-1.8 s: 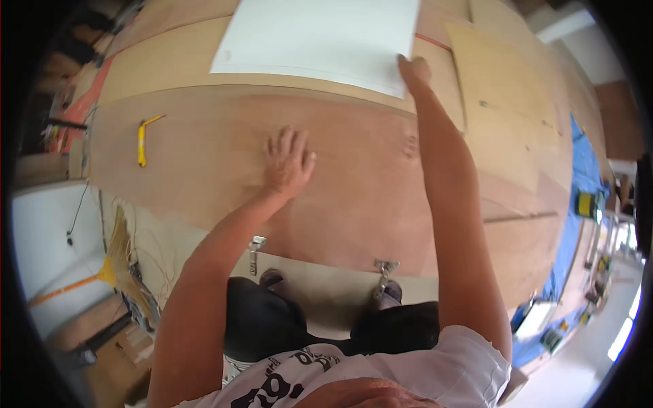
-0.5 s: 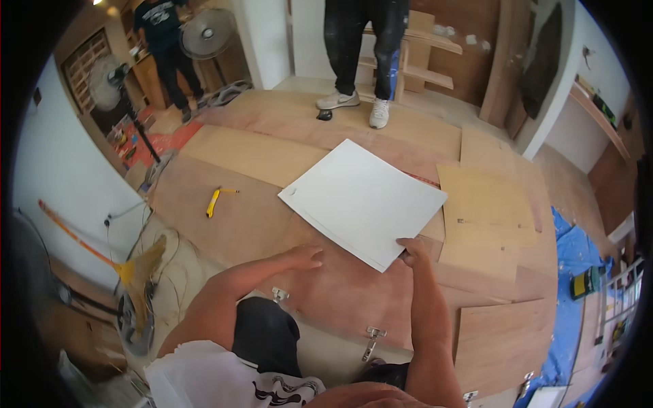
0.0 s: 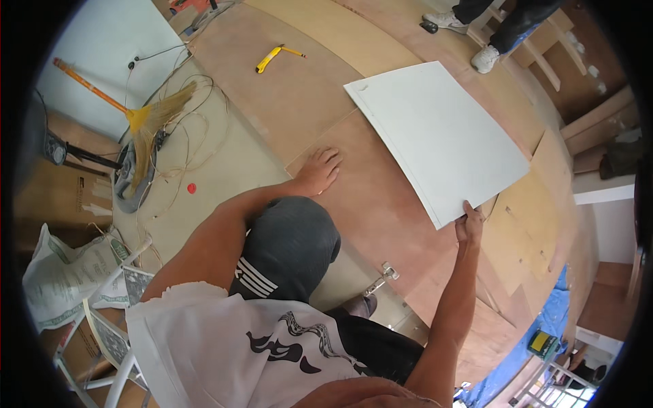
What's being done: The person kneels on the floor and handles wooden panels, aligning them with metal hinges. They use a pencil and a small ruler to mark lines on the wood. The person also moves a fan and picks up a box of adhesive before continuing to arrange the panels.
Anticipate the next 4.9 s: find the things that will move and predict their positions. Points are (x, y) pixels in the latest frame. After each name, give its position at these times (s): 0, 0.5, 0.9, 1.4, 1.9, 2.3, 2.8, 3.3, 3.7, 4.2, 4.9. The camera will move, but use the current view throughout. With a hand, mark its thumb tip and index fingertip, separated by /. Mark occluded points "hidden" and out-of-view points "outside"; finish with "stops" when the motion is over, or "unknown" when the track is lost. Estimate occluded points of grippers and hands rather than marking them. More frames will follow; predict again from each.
white laminate sheets: (437, 138) (368, 101) (328, 68) (317, 57) stops
left hand: (338, 171)/(342, 157) (339, 172)/(343, 158) (341, 174)/(344, 160) (343, 175)/(346, 163) (336, 167)/(342, 155) (357, 142)/(360, 130) (354, 132)/(356, 109) (357, 127)/(346, 111) (356, 116)/(341, 109) (362, 119)/(346, 108) (363, 124)/(353, 106)
right hand: (466, 202)/(468, 192) (412, 149)/(413, 141) (355, 102)/(361, 97) (395, 122)/(394, 119) (463, 241)/(472, 242) (448, 224)/(449, 222) (448, 238)/(451, 237) (445, 233)/(449, 231) (447, 228)/(449, 229) (450, 232)/(454, 233) (452, 238)/(454, 237)

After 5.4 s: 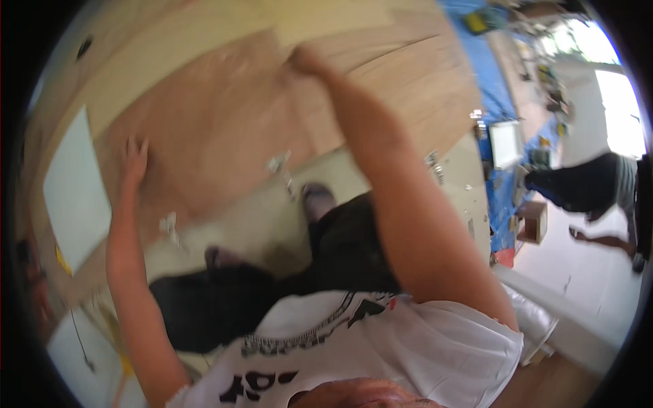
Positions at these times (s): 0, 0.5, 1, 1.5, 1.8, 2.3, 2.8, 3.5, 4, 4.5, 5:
right hand: (297, 70)/(306, 65) (318, 57)/(323, 58) (294, 71)/(301, 70) (294, 81)/(297, 77) (294, 81)/(296, 77) (294, 79)/(298, 75) (294, 78)/(298, 73) (296, 73)/(300, 71) (296, 72)/(299, 71) (253, 15)/(257, 21) (310, 63)/(311, 63)

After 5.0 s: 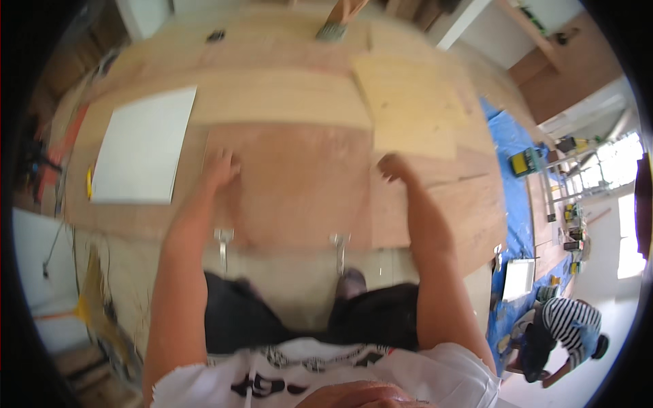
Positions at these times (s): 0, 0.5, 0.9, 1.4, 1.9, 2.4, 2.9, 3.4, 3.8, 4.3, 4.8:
left hand: (232, 168)/(225, 154) (230, 255)/(227, 237) (220, 267)/(209, 242) (225, 267)/(221, 242) (222, 238)/(219, 224) (285, 262)/(285, 240) (305, 297)/(304, 269) (331, 299)/(312, 278) (328, 309)/(315, 284) (319, 321)/(321, 299) (309, 344)/(311, 317)
right hand: (372, 165)/(372, 165) (375, 154)/(374, 155) (374, 153)/(374, 155) (379, 156)/(380, 159) (373, 154)/(373, 156) (365, 156)/(368, 157) (327, 145)/(325, 139) (268, 124)/(267, 120) (259, 138)/(259, 134) (297, 136)/(298, 131) (280, 162)/(283, 163)

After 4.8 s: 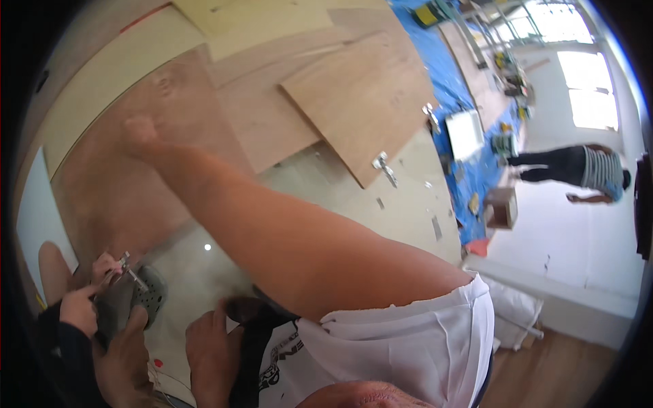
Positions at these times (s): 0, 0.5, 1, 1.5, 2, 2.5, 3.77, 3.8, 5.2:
left hand: (239, 333)/(222, 304) (229, 325)/(214, 297) (208, 342)/(188, 332) (215, 381)/(200, 381) (258, 390)/(260, 391) (370, 389)/(349, 382) outside outside (387, 403)/(361, 389)
right hand: (130, 140)/(135, 138) (130, 154)/(130, 147) (94, 138)/(96, 132) (258, 255)/(241, 254) (282, 269)/(283, 261) (411, 334)/(377, 312) (486, 370)/(476, 363) (484, 377)/(474, 369) (480, 331)/(466, 327)

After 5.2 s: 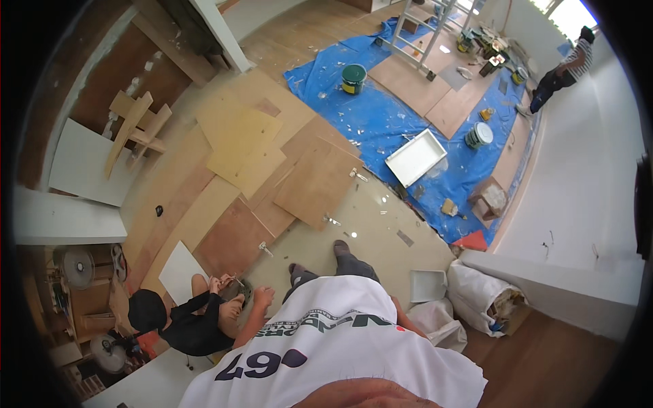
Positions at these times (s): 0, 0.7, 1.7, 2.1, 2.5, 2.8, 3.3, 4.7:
left hand: (273, 290)/(273, 287) (276, 293)/(275, 297) (258, 310)/(261, 311) (262, 309)/(266, 312) (194, 268)/(198, 269) (211, 271)/(217, 273) (147, 270)/(151, 272) (129, 278)/(132, 278)
right hand: (379, 297)/(381, 296) (386, 295)/(387, 294) (317, 227)/(320, 226) (288, 203)/(292, 204) (223, 169)/(228, 169) (99, 154)/(98, 151) (38, 177)/(29, 179) (104, 230)/(106, 227)

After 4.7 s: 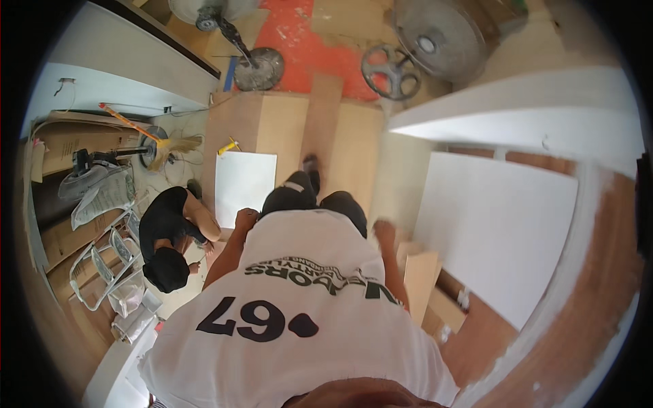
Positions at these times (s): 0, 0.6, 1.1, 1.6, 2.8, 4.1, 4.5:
left hand: (252, 218)/(249, 219) (269, 132)/(266, 137) (291, 116)/(292, 122) (297, 58)/(300, 62) unknown
right hand: (372, 219)/(372, 222) (401, 156)/(398, 159) (375, 28)/(374, 28) outside outside (149, 40)/(154, 31) (146, 38)/(147, 33)

